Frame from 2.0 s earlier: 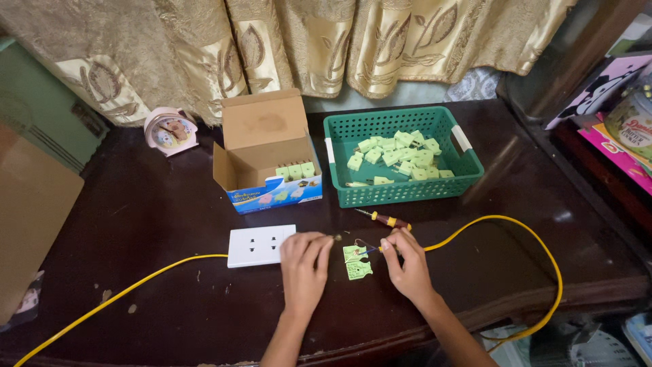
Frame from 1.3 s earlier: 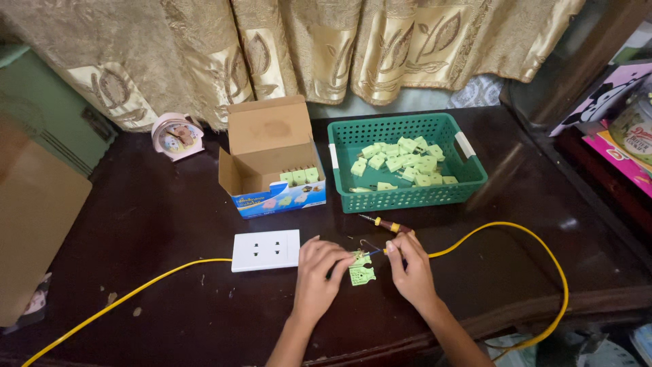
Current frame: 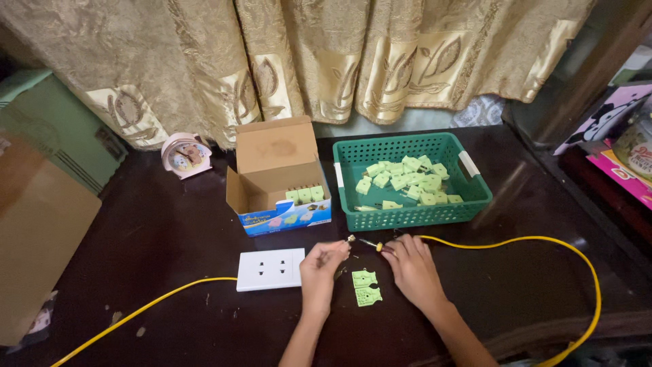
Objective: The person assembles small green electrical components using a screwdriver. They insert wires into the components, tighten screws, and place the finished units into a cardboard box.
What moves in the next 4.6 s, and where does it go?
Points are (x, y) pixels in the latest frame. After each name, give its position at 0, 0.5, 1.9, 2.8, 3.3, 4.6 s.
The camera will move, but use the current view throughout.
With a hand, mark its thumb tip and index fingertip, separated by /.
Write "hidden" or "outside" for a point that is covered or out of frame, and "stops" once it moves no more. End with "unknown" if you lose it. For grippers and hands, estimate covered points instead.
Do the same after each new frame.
right hand: (383, 254)/(388, 248) (376, 263)/(379, 250) (370, 259)/(379, 245) (372, 262)/(383, 251) (369, 259)/(373, 251) (366, 263)/(372, 245)

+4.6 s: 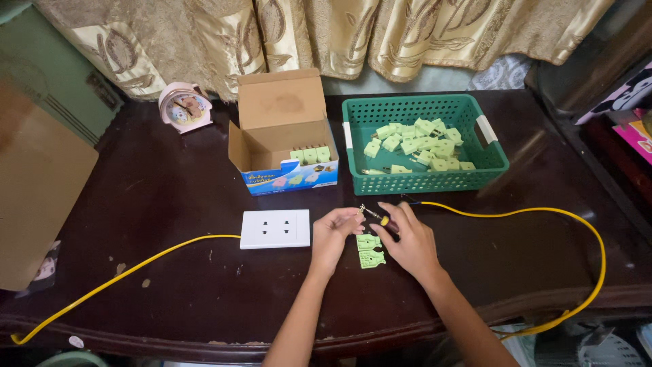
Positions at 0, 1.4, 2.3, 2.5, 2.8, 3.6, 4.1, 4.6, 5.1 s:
right hand: (373, 227)/(381, 209) (375, 224)/(383, 216) (373, 224)/(384, 216) (378, 219)/(379, 213) (375, 222)/(378, 210) (373, 225)/(382, 222) (373, 226)/(381, 219) (373, 225)/(386, 228) (377, 225)/(382, 222)

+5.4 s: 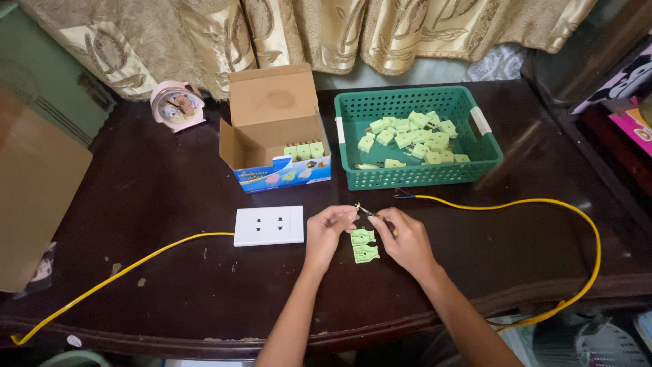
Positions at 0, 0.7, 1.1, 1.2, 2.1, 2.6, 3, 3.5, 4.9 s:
brass plug pin: (357, 207) (355, 207) (355, 206) (351, 211) (356, 251) stops
brass plug pin: hidden hidden hidden hidden (347, 226) (347, 226) (352, 222) (348, 201) (357, 200)
left hand: (354, 216)/(353, 209) (353, 216)/(353, 210) (352, 215)/(352, 208) (348, 220)/(348, 213) (339, 249)/(350, 240) (344, 225)/(338, 224) (346, 226)/(340, 224) (335, 211)/(336, 210) (353, 209)/(351, 200)
right hand: (373, 221)/(378, 219) (369, 222)/(378, 217) (371, 221)/(379, 216) (375, 217)/(384, 213) (381, 212)/(389, 216) (375, 219)/(380, 210) (375, 218)/(379, 210) (375, 219)/(376, 209) (373, 214)/(373, 202)

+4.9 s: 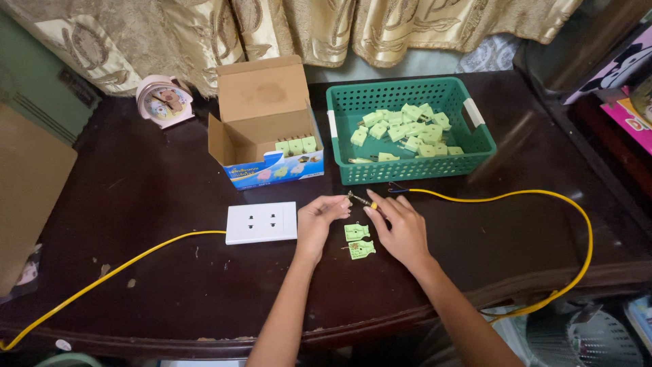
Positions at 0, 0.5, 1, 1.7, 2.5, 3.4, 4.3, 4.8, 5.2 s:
brass plug pin: (349, 196) (349, 196) (351, 198) (351, 198) (350, 198) (351, 199) (351, 200) (350, 228) (350, 250)
left hand: (346, 205)/(344, 196) (346, 206)/(345, 197) (349, 207)/(347, 199) (349, 208)/(347, 200) (348, 208)/(347, 200) (349, 209)/(347, 200) (348, 210)/(348, 202) (346, 235)/(349, 229) (347, 252)/(353, 253)
right hand: (366, 210)/(367, 197) (364, 216)/(371, 206) (365, 217)/(377, 209) (364, 216)/(377, 207) (364, 213)/(373, 208) (369, 206)/(367, 202) (368, 210)/(371, 212) (374, 205)/(386, 205) (376, 206)/(389, 205)

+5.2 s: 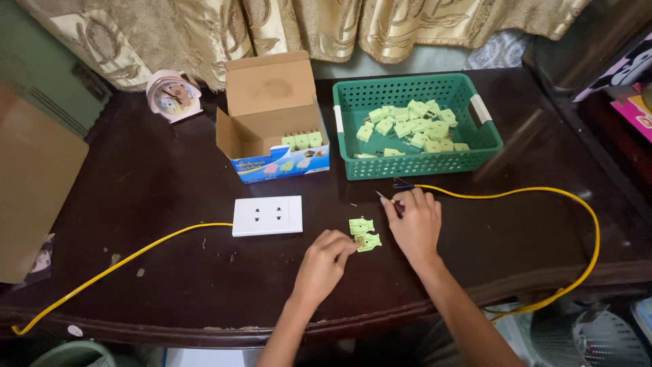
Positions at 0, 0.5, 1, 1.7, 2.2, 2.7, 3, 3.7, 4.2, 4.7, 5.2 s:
light green plug shell half: (361, 225) (361, 225) (370, 234) (357, 237) (362, 236) (358, 239) (359, 239) (360, 238) (380, 245) (372, 200) (354, 199)
light green plug shell half: (368, 242) (368, 242) (362, 242) (357, 245) (363, 242) (358, 245) (359, 245) (357, 244) (378, 249) (369, 202) (356, 201)
left hand: (354, 248)/(360, 249) (362, 253)/(358, 251) (357, 247)/(354, 245) (365, 257)/(344, 220) (352, 244)/(342, 220) (349, 241)/(342, 223) (348, 240)/(344, 225) (348, 241)/(344, 227) (368, 218)/(363, 214) (362, 216)/(355, 220) (353, 200)/(349, 202)
right hand: (384, 203)/(397, 202) (364, 211)/(369, 195) (362, 241)/(365, 236) (360, 247)/(352, 244) (360, 248)/(360, 240) (359, 251)/(356, 240) (361, 251)/(355, 242) (358, 252)/(352, 238) (377, 257)/(378, 240) (375, 205)/(375, 194) (363, 196)/(357, 188)

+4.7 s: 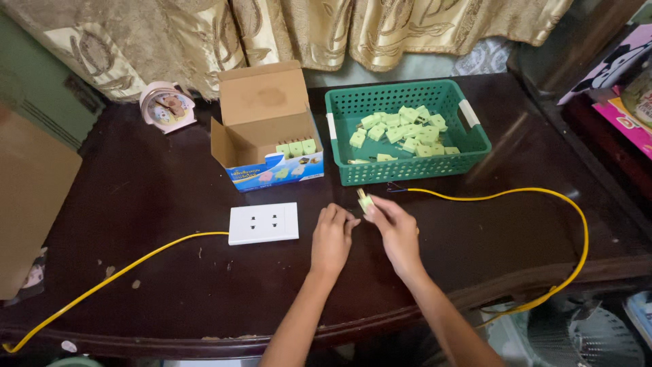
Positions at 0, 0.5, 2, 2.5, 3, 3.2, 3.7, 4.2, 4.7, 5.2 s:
screwdriver with maroon and yellow handle: (416, 230) (416, 230) (416, 230) (416, 230) (416, 230) (416, 230) (416, 230) (416, 230) (399, 192) (374, 192)
light green plug shell half: (367, 204) (349, 204) (345, 191) (341, 195) (339, 195) (341, 197) (350, 200) (356, 203) (348, 198) (343, 195)
light green plug shell half: (364, 206) (351, 206) (342, 192) (339, 197) (338, 197) (340, 199) (349, 202) (356, 205) (348, 200) (342, 197)
left hand: (358, 220)/(350, 224) (348, 205)/(344, 206) (338, 197)/(342, 191) (336, 199)/(336, 193) (335, 200)/(334, 193) (337, 200)/(336, 193) (347, 204)/(347, 196) (349, 206)/(355, 199) (343, 204)/(346, 196) (340, 202)/(340, 193)
right hand: (370, 209)/(369, 198) (358, 201)/(351, 193) (347, 213)/(347, 188) (356, 206)/(354, 200) (350, 211)/(355, 212) (355, 207)/(357, 208) (356, 205)/(358, 206) (356, 205)/(369, 197) (402, 199)/(409, 194) (384, 201)/(380, 191)

